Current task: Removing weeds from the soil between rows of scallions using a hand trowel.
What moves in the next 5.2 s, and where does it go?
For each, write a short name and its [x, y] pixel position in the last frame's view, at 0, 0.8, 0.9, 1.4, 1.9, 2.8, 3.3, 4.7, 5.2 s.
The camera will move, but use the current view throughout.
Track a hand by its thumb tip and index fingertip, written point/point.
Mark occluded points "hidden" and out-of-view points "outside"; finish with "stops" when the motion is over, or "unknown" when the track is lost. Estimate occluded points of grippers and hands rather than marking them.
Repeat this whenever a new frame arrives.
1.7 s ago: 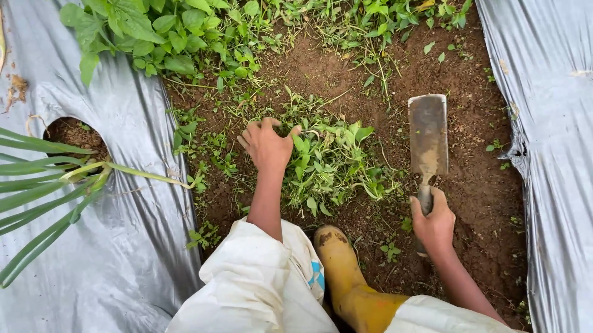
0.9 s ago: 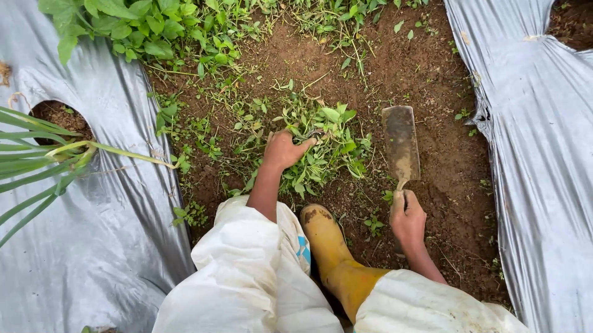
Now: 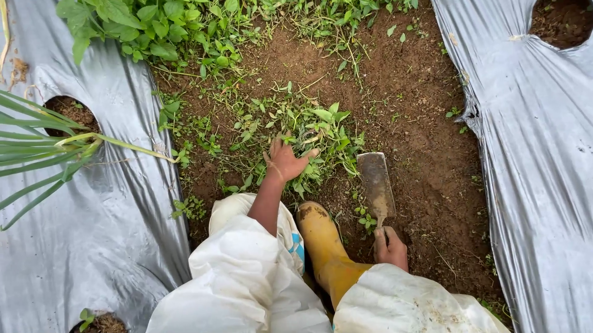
flat-bladed metal hand trowel: [379, 201] [393, 151] [374, 159] [376, 131] [359, 119] [359, 116] [348, 142] [359, 129] [351, 142]
left hand: [318, 149]/[289, 144] [314, 146]/[281, 146] [311, 146]/[275, 139] [305, 158]/[285, 156] [309, 153]/[272, 146] [299, 150]/[271, 138] [312, 142]/[276, 140] [310, 141]/[277, 137] [305, 141]/[273, 137]
right hand: [378, 232]/[376, 237] [391, 174]/[381, 184] [373, 178]/[368, 187] [374, 151]/[372, 155] [362, 142]/[363, 147] [359, 136]/[360, 137] [354, 162]/[355, 168] [367, 151]/[367, 147] [353, 167]/[357, 154]

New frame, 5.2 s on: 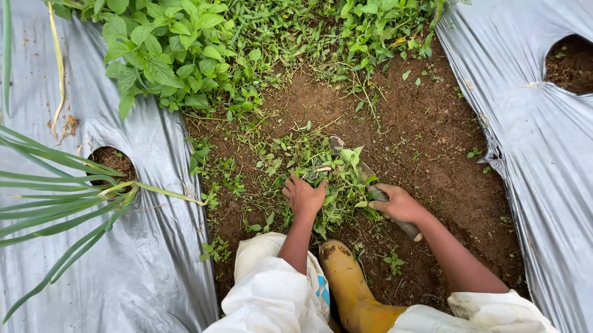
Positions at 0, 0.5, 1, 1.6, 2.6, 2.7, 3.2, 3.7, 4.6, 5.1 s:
flat-bladed metal hand trowel: [369, 179] [376, 161] [369, 181] [373, 188] [370, 179] [381, 157] [349, 152] [361, 135] [356, 139] [401, 113]
left hand: [325, 180]/[292, 176] [324, 180]/[295, 176] [331, 184]/[302, 181] [333, 178]/[292, 165] [358, 198]/[322, 158] [353, 200]/[316, 160] [337, 197]/[312, 167] [338, 194]/[307, 162] [338, 191]/[320, 161] [341, 193]/[314, 164]
right hand: [373, 204]/[375, 190] [384, 195]/[389, 177] [380, 205]/[380, 188] [381, 214]/[382, 195] [379, 203]/[383, 188] [376, 190]/[387, 175] [363, 182]/[363, 169] [365, 166]/[371, 151] [366, 169]/[372, 156] [397, 148]/[409, 139]

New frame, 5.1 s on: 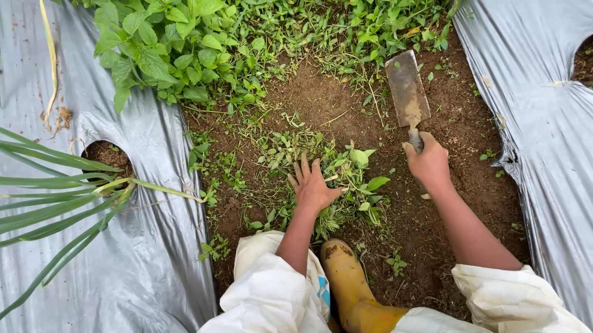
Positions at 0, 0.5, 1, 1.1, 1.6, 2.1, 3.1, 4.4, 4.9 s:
flat-bladed metal hand trowel: [411, 109] [367, 127] [342, 139] [336, 140] [329, 118] [320, 137] [309, 133] [305, 137] [300, 141]
left hand: [344, 192]/[318, 161] [346, 196]/[324, 164] [341, 197]/[320, 166] [339, 195]/[316, 167] [287, 196]/[250, 176] [304, 205]/[281, 185] [267, 176]/[253, 166] [273, 178]/[250, 166] [268, 178]/[248, 169]
right hand: [405, 145]/[418, 136] [379, 161]/[384, 149] [367, 171]/[373, 170] [360, 168]/[360, 153] [350, 149]/[351, 136] [358, 156]/[354, 148] [341, 154]/[341, 147] [338, 157]/[337, 154] [334, 165]/[334, 159]

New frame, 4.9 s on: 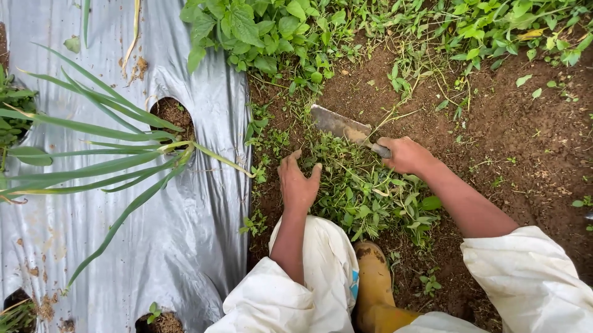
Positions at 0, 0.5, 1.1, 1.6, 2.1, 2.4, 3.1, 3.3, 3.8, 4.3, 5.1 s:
flat-bladed metal hand trowel: [355, 133] [377, 114] [358, 123] [348, 133] [347, 125] [350, 127] [365, 114] [356, 143] [372, 112] [366, 136] [360, 120]
left hand: [317, 167]/[299, 153] [315, 164]/[299, 152] [327, 162]/[303, 139] [328, 159]/[295, 135] [312, 153]/[284, 138] [304, 154]/[278, 141] [308, 157]/[289, 142] [304, 157]/[287, 143] stops
right hand: [385, 166]/[387, 160] [403, 152]/[404, 140] [385, 148]/[386, 140] [384, 148]/[380, 140] [380, 146]/[383, 142] [384, 148]/[385, 141] [387, 148]/[389, 141] [398, 160]/[394, 158] [393, 150]/[395, 143] [401, 158]/[399, 152] [385, 156]/[388, 148]

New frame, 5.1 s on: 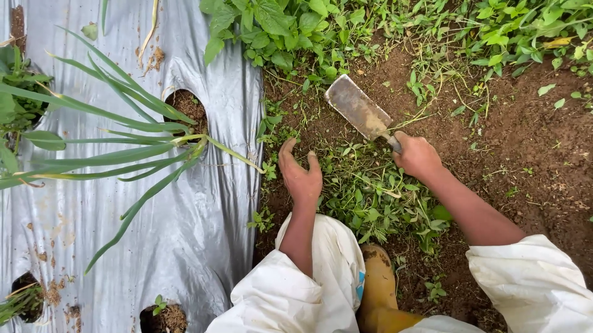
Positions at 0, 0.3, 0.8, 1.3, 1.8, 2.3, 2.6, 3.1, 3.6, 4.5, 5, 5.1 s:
flat-bladed metal hand trowel: [370, 121] [376, 119] [367, 143] [370, 141] [320, 147] [302, 152] [287, 162] [306, 161] [295, 170] [307, 163] [384, 116] [411, 103]
left hand: [309, 154]/[294, 140] [305, 154]/[290, 140] [299, 157]/[287, 145] [329, 190]/[320, 175] [225, 212]/[210, 197] [243, 206]/[227, 190] [238, 203]/[225, 189] [239, 202]/[226, 189] [249, 181]/[246, 169] [278, 166]/[272, 153] [282, 164]/[276, 152] [284, 164]/[278, 152]
right hand: [393, 158]/[397, 150] [396, 158]/[399, 151] [401, 163]/[399, 161] [404, 166]/[404, 162] [337, 174]/[346, 180] [321, 172]/[325, 172] [311, 183]/[315, 183] [321, 180]/[318, 194] [316, 190]/[320, 186] [325, 184]/[327, 185] [386, 156]/[391, 151] [406, 146]/[415, 136]

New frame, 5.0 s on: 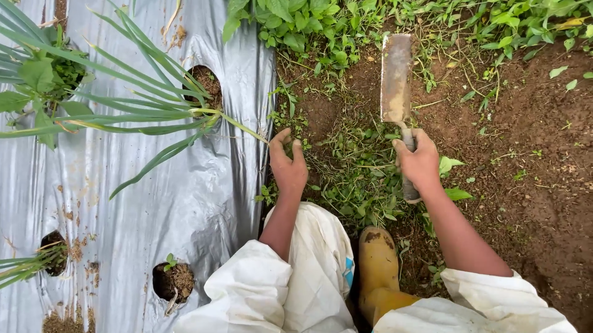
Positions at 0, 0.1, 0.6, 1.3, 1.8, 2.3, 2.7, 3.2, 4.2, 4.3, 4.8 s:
flat-bladed metal hand trowel: [397, 102] [425, 90] [388, 126] [385, 123] [393, 131] [417, 144] [451, 158] [433, 205] [388, 134] [396, 118] [385, 145]
pile of pulled green weeds: [377, 179] [377, 179] [384, 180] [385, 180] [388, 178] [390, 184] [392, 181] [390, 191] [392, 197] [390, 196] [386, 198]
left hand: [294, 142]/[289, 130] [296, 142]/[291, 131] [302, 140]/[297, 128] [303, 139]/[298, 128] [312, 141]/[302, 129] [337, 147]/[321, 131] [365, 159]/[345, 131] [370, 178]/[351, 143] [370, 210]/[358, 182] [364, 194]/[352, 179] [317, 154]/[316, 172]
right hand: [397, 141]/[402, 137] [417, 133]/[428, 125] [418, 147]/[419, 143] [418, 145]/[415, 138] [423, 154]/[426, 157] [445, 172]/[451, 172] [453, 193]/[458, 194] [433, 214]/[435, 206] [414, 160]/[415, 158] [408, 154]/[411, 147] [408, 174]/[408, 170]

